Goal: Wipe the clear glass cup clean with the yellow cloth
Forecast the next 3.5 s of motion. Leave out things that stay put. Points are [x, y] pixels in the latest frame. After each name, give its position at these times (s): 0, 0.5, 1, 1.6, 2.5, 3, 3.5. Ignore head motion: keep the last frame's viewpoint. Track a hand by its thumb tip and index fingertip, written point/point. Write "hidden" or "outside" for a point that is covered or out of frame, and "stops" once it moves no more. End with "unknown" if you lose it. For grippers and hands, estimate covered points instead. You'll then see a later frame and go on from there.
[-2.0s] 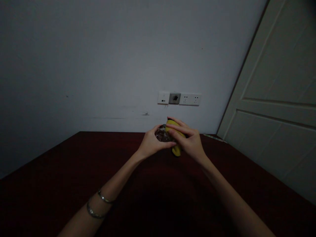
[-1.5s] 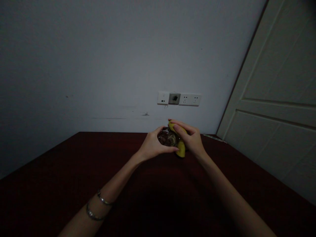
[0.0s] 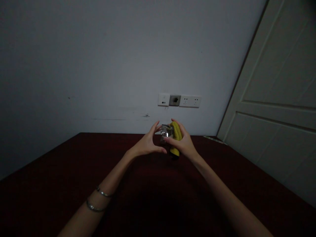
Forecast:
clear glass cup: [166, 134] [162, 136] [160, 137] [163, 138] [167, 143] [166, 144] [161, 141]
yellow cloth: [176, 138] [172, 138] [168, 136] [171, 137] [177, 141] [174, 138] [167, 136]
left hand: [167, 154]/[160, 121] [169, 152]/[164, 132] [170, 149]/[162, 131] [172, 153]/[165, 132] [174, 159]/[170, 132] [173, 159]/[170, 134] [171, 154]/[168, 133]
right hand: [164, 138]/[171, 119] [161, 137]/[166, 119] [166, 137]/[161, 125] [168, 131]/[162, 123] [170, 128]/[164, 127] [167, 135]/[161, 133] [163, 142]/[155, 136]

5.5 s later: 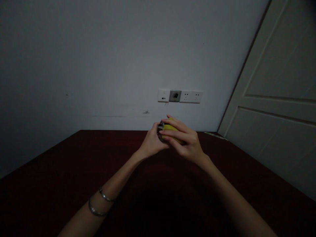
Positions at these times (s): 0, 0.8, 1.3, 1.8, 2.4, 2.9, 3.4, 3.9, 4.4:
yellow cloth: [171, 132] [176, 135] [175, 135] [176, 137] [173, 136] [173, 137] [178, 134] stops
right hand: [166, 138]/[159, 133] [171, 127]/[166, 122] [172, 130]/[167, 124] [174, 126]/[169, 120] [165, 145]/[167, 118] [163, 143]/[167, 118] [168, 132]/[174, 114] [168, 128]/[168, 122] [167, 129]/[167, 123]

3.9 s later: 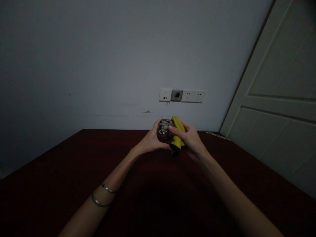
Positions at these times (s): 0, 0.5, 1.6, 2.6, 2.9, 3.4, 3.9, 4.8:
clear glass cup: [165, 130] [164, 131] [162, 131] [169, 133] [166, 132] [169, 138] [171, 139] [165, 130]
left hand: [173, 149]/[166, 119] [171, 147]/[165, 122] [173, 145]/[166, 122] [178, 150]/[170, 125] [176, 145]/[168, 125] [178, 153]/[173, 128] [181, 155]/[175, 126] [177, 142]/[170, 126]
right hand: [169, 127]/[169, 121] [168, 127]/[167, 122] [169, 138]/[162, 133] [180, 119]/[173, 118] [174, 128]/[168, 124] [173, 130]/[165, 127] [177, 125]/[170, 122] [171, 131]/[165, 126]

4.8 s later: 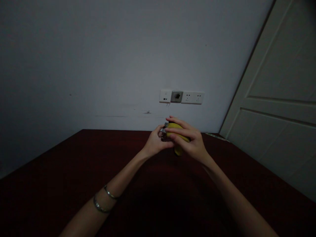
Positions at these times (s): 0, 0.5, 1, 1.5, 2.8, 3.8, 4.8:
left hand: [178, 144]/[170, 129] [175, 143]/[167, 127] [172, 136]/[169, 130] [176, 145]/[169, 130] [168, 130]/[173, 135] [168, 145]/[167, 124] [173, 147]/[166, 125]
right hand: [172, 134]/[166, 129] [171, 134]/[167, 128] [172, 132]/[169, 126] [173, 132]/[168, 127] [166, 149]/[169, 122] [174, 128]/[178, 117] [172, 126]/[170, 122]

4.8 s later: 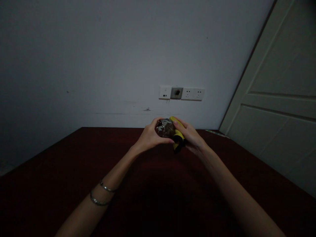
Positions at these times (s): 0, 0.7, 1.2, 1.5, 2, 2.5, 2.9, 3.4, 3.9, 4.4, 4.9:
yellow cloth: [178, 134] [177, 130] [177, 130] [175, 129] [172, 129] [177, 130] [179, 132] [178, 133] [174, 132] [174, 130] [177, 133]
left hand: [172, 142]/[165, 120] [172, 142]/[168, 124] [174, 146]/[169, 122] [175, 142]/[168, 120] [174, 141]/[167, 121] [175, 142]/[167, 120] [175, 144]/[170, 122] [175, 145]/[171, 123] [174, 142]/[170, 125] [173, 138]/[167, 121] [169, 135]/[168, 126]
right hand: [172, 120]/[170, 117] [176, 125]/[171, 116] [176, 120]/[171, 112] [171, 127]/[166, 118] [168, 131]/[163, 120] [173, 126]/[170, 116] [176, 120]/[170, 116] [171, 125]/[167, 118] [168, 131]/[163, 125] [170, 129]/[166, 123] [174, 128]/[169, 116]

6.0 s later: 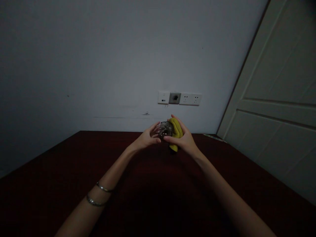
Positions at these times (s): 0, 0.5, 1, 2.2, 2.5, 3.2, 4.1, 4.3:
clear glass cup: [165, 130] [161, 133] [160, 132] [162, 138] [165, 139] [161, 138] [163, 135] [159, 134]
yellow cloth: [176, 133] [173, 135] [170, 135] [171, 135] [175, 137] [172, 137] [175, 136] [169, 134]
left hand: [162, 142]/[164, 123] [169, 151]/[164, 120] [168, 147]/[162, 126] [170, 152]/[167, 127] [169, 154]/[169, 128] [168, 153]/[167, 127] [172, 148]/[169, 128] [170, 145]/[167, 130]
right hand: [165, 138]/[171, 115] [164, 133]/[164, 122] [167, 126]/[164, 118] [164, 131]/[162, 125] [166, 128]/[164, 124] [166, 136]/[162, 129] [169, 127]/[166, 122] [164, 136]/[159, 130]

